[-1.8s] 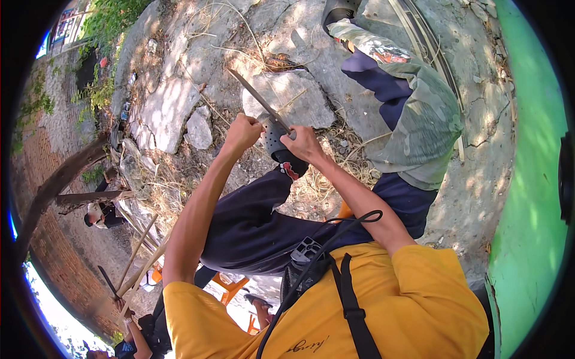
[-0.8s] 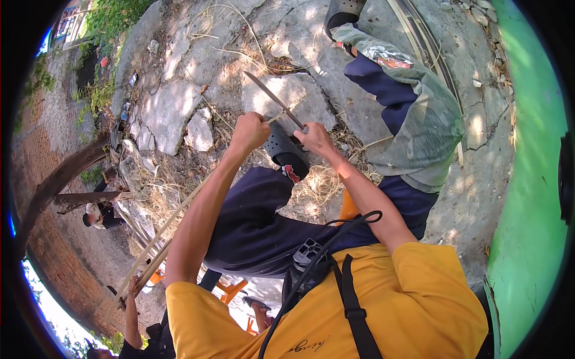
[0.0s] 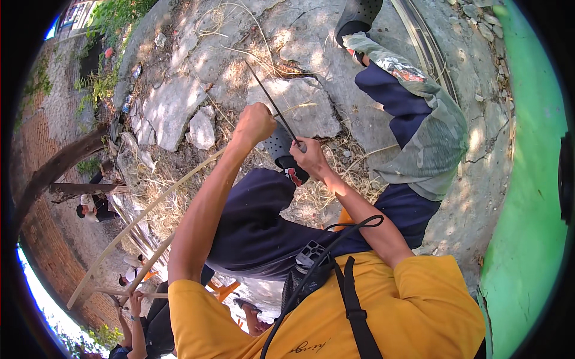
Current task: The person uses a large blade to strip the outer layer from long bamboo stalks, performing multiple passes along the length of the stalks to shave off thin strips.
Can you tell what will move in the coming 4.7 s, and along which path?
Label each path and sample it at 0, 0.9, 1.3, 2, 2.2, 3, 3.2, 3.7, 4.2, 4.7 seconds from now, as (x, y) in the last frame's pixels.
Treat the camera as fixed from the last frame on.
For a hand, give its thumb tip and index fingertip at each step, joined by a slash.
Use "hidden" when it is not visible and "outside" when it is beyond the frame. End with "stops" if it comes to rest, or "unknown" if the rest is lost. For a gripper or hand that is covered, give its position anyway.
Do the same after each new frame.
long machete blade: (277, 109) (276, 106) (281, 104) (275, 110) (267, 112) (283, 105) (266, 111) (293, 102) (295, 100) (276, 101)
long thin bamboo strip: (180, 181) (177, 178) (177, 178) (184, 198) (183, 198) (186, 194) (181, 200) (185, 193) (156, 165) (153, 162)
left hand: (267, 119)/(265, 121) (269, 122)/(265, 120) (269, 120)/(265, 120) (267, 119)/(269, 125) (260, 121)/(263, 128) (266, 119)/(268, 125) (262, 120)/(263, 126) (268, 118)/(268, 125) (256, 115)/(255, 111) (261, 106)/(261, 105)
right hand: (290, 145)/(294, 146) (290, 136)/(294, 136) (293, 134)/(297, 134) (284, 145)/(289, 144) (281, 144)/(287, 144) (286, 140)/(291, 136) (281, 141)/(286, 138) (297, 132)/(303, 131) (307, 129)/(312, 129) (290, 137)/(295, 139)

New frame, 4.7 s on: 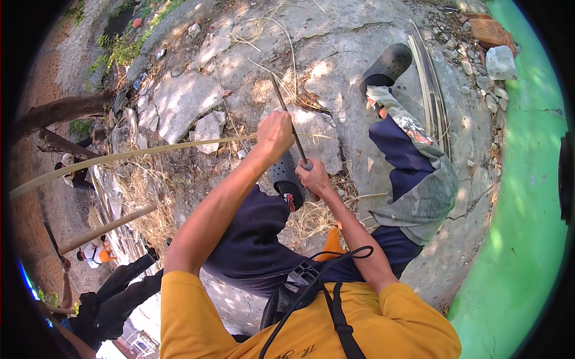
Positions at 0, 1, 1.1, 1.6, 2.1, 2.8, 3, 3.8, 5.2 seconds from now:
long machete blade: (293, 128) (297, 130) (301, 129) (284, 129) (284, 127) (309, 132) (298, 130) (309, 138) (286, 122)
long thin bamboo strip: (162, 149) (171, 154) (173, 153) (169, 164) (171, 158) (170, 160) (169, 150) (171, 145) (176, 162)
right hand: (297, 165)/(300, 168) (297, 162)/(299, 167) (296, 161)/(298, 166) (288, 163)/(293, 166) (290, 159)/(292, 163) (304, 157)/(307, 159) (299, 160)/(303, 161) (311, 168)/(315, 169) (287, 160)/(291, 165)

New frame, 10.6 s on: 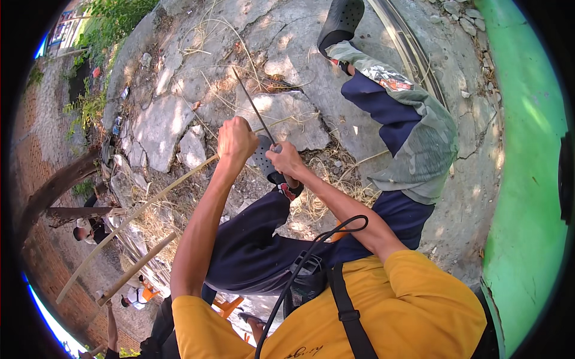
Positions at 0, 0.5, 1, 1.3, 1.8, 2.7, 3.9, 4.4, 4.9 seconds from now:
long machete blade: (258, 115) (259, 114) (262, 111) (299, 102) (331, 99) (335, 105) (283, 133) (280, 130) (276, 127)
long thin bamboo strip: (162, 194) (163, 192) (156, 188) (152, 183) (146, 192) (243, 239) (306, 247) (300, 249) (295, 239)
left hand: (248, 132)/(244, 131) (251, 129)/(249, 127) (256, 133)/(249, 134) (253, 134)/(247, 135) (204, 103)/(191, 123) (237, 129)/(242, 128) (301, 138)/(307, 142) (296, 138)/(299, 141) (294, 138)/(296, 142)
right hand: (268, 150)/(273, 154) (266, 151)/(270, 155) (271, 152)/(275, 154) (299, 137)/(302, 142) (327, 129)/(329, 135) (331, 137)/(336, 137) (312, 145)/(314, 138) (307, 145)/(308, 137) (302, 143)/(304, 137)

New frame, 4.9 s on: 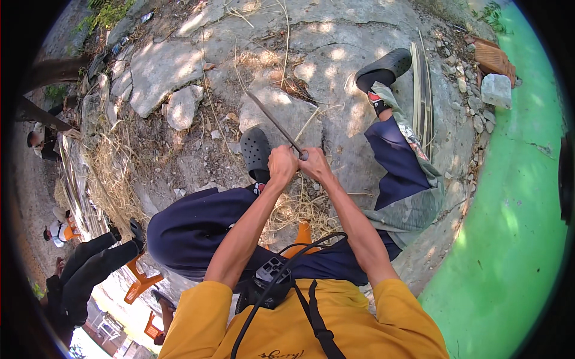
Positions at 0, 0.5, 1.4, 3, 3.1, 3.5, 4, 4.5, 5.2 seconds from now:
long machete blade: (279, 128) (286, 120) (296, 123) (250, 116) (251, 116) (263, 120) (281, 126) (257, 123) (243, 120)
long thin bamboo strip: (253, 242) (255, 230) (246, 214) (166, 182) (165, 184) (172, 182) (175, 185) (161, 185) (155, 192)
left hand: (293, 147)/(291, 150) (293, 147)/(292, 150) (292, 152)/(290, 155) (257, 131)/(250, 132) (256, 131)/(248, 132) (258, 128)/(252, 129) (267, 127)/(261, 130) (248, 123)/(242, 129) (240, 127)/(236, 135)
right hand: (297, 154)/(300, 150) (297, 150)/(302, 148) (304, 154)/(306, 148) (264, 154)/(268, 152) (261, 155)/(265, 154) (270, 152)/(273, 149) (280, 154)/(285, 155) (261, 165)/(264, 162) (253, 158)/(256, 158)

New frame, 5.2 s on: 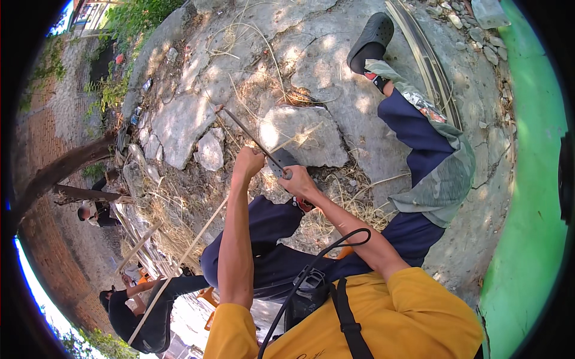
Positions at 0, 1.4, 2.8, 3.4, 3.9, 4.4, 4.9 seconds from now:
long machete blade: (260, 146) (268, 125) (288, 126) (282, 125) (298, 138) (308, 141) (266, 141)
long thin bamboo strip: (203, 231) (201, 221) (206, 225) (208, 225) (209, 221) (205, 218) (206, 230)
left hand: (259, 154)/(258, 161) (266, 139)/(261, 143) (269, 140)/(265, 147) (270, 136)/(266, 143) (270, 137)/(268, 143) (270, 139)/(268, 144) (266, 154)/(267, 158)
right hand: (279, 177)/(284, 175) (283, 161)/(287, 160) (296, 153)/(301, 156) (291, 157)/(296, 155) (304, 166)/(309, 168) (311, 168)/(314, 173) (282, 174)/(286, 171)

